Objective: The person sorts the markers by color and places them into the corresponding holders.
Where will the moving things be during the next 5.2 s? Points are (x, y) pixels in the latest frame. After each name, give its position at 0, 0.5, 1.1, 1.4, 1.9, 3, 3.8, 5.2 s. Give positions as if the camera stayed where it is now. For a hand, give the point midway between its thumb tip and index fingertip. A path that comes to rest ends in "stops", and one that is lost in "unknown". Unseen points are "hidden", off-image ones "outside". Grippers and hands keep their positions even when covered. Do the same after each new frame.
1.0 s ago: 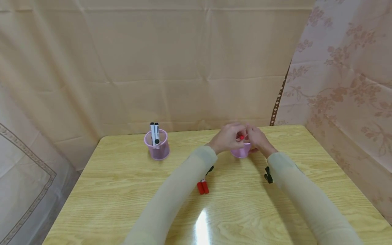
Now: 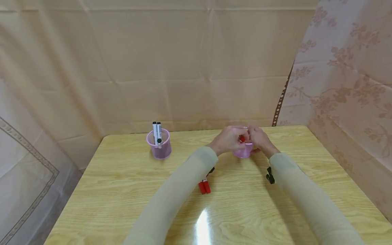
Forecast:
white marker with red cap: (202, 186) (202, 186) (202, 186) (202, 186) (202, 186) (196, 177) (184, 176) (185, 176)
left hand: (246, 142) (250, 142) (247, 142) (246, 138) (222, 136) (194, 162) (191, 165) (192, 165)

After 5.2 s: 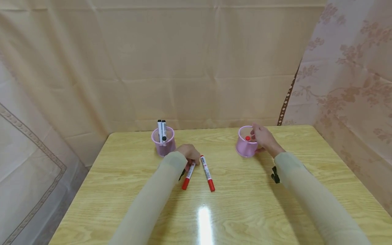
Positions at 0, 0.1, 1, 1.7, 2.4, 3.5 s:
white marker with red cap: (190, 174) (190, 173) (195, 172) (215, 147) (230, 131) (239, 117)
left hand: (196, 163) (196, 163) (200, 161) (220, 138) (231, 119) (236, 104)

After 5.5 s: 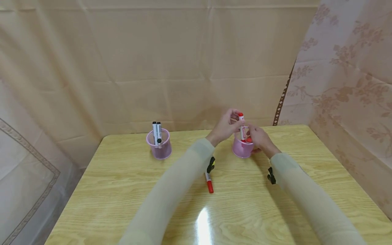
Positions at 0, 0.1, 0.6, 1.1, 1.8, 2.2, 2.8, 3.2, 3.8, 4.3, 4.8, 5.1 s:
white marker with red cap: (242, 130) (242, 130) (243, 130) (243, 131) (246, 133) (246, 127) (247, 125) (247, 124) (246, 125) (245, 126) (247, 131) (245, 133)
left hand: (244, 118) (244, 118) (244, 118) (246, 121) (249, 126) (247, 124) (248, 127) (248, 127) (248, 128) (246, 129) (247, 128) (245, 125)

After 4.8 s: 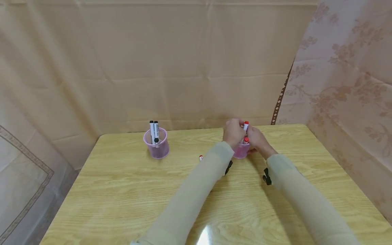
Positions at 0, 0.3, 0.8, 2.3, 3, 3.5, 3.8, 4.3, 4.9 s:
white marker with red cap: (201, 158) (201, 158) (201, 158) (203, 175) (195, 172) stops
left hand: (245, 127) (244, 124) (225, 127) (205, 167) (204, 164) stops

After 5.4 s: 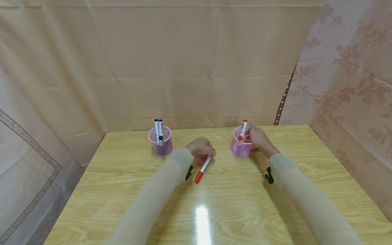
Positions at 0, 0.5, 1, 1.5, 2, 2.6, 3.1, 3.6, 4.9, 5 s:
white marker with red cap: (205, 166) (212, 155) (217, 149) (223, 146) (228, 145) (230, 145) (232, 144) (236, 134) (237, 117) (237, 118)
left hand: (213, 155) (221, 145) (225, 138) (232, 133) (236, 131) (235, 131) (237, 130) (239, 120) (238, 101) (237, 101)

